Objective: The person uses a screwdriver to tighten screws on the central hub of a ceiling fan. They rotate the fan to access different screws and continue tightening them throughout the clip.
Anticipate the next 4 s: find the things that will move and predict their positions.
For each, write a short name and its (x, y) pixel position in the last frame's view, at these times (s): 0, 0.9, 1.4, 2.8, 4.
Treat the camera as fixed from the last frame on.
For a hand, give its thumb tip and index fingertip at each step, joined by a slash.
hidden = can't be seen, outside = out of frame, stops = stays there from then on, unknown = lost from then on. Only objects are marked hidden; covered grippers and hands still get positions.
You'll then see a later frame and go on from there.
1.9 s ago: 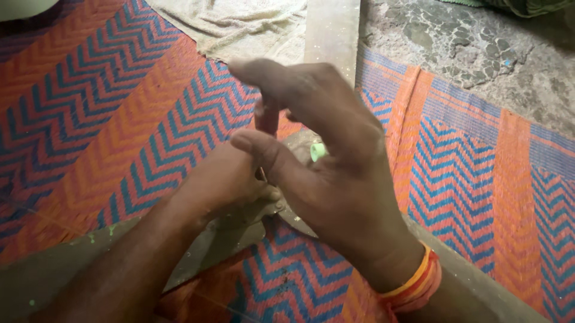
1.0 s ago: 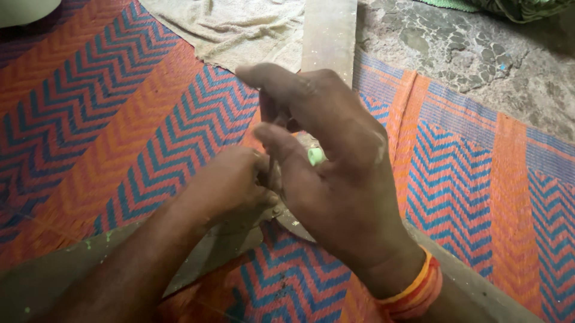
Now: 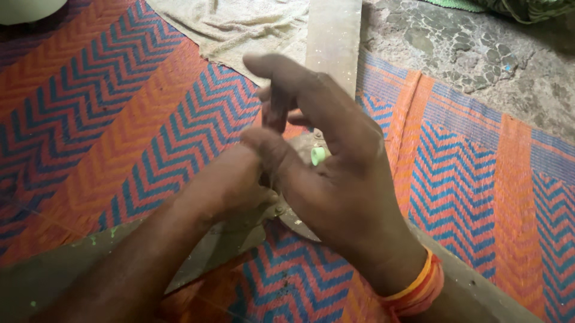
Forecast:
left hand: (281, 191)/(283, 175) (274, 196)/(273, 183) (274, 198)/(271, 188) (275, 196)/(272, 189) (274, 203)/(273, 194)
right hand: (261, 129)/(252, 56) (270, 129)/(256, 58) (276, 121)/(270, 52) (268, 133)/(263, 61) (278, 125)/(270, 51)

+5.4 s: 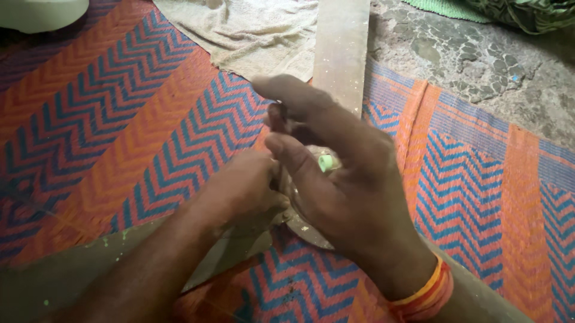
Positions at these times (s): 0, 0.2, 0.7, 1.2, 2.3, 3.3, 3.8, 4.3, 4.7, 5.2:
red-handled screwdriver: (281, 148) (290, 145) (291, 142) (293, 150) (297, 151) (299, 150) (299, 140) (298, 143) (307, 148) (294, 147)
left hand: (281, 203)/(278, 190) (284, 206)/(281, 194) (277, 206)/(276, 198) (281, 205)/(280, 194) (277, 200)/(278, 196) (281, 206)/(282, 197) (283, 203)/(281, 200) (277, 199)/(279, 198) (278, 207)/(279, 203) (281, 200)/(283, 197)
right hand: (267, 141)/(267, 80) (270, 140)/(284, 74) (282, 136)/(295, 84) (288, 139)/(283, 100) (269, 141)/(306, 112) (280, 145)/(293, 93) (287, 140)/(311, 93) (276, 143)/(313, 89) (277, 136)/(325, 118) (267, 148)/(308, 116)

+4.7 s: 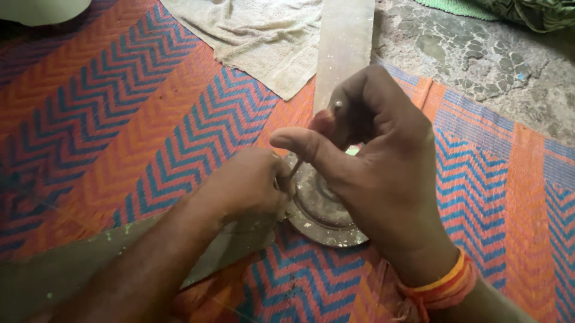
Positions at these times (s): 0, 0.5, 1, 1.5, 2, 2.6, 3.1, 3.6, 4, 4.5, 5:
red-handled screwdriver: (311, 144) (297, 143) (282, 145) (310, 139) (301, 148) (303, 141) (287, 146) (290, 151) (288, 148) (289, 152) (296, 148)
left hand: (280, 204)/(280, 200) (283, 197)/(285, 194) (284, 187)/(281, 187) (282, 197)/(280, 188) (287, 194)/(284, 187) (281, 197)/(278, 191) (276, 190)/(275, 196) (277, 201)/(279, 199) (274, 198)/(276, 189) (275, 197)/(278, 195) (279, 201)/(277, 193)
right hand: (281, 131)/(330, 114) (270, 143)/(312, 111) (293, 158)/(270, 84) (272, 148)/(305, 84) (262, 159)/(271, 86) (280, 141)/(301, 99) (278, 147)/(292, 125) (293, 141)/(284, 112) (271, 136)/(309, 131) (283, 138)/(301, 122) (265, 137)/(302, 113)

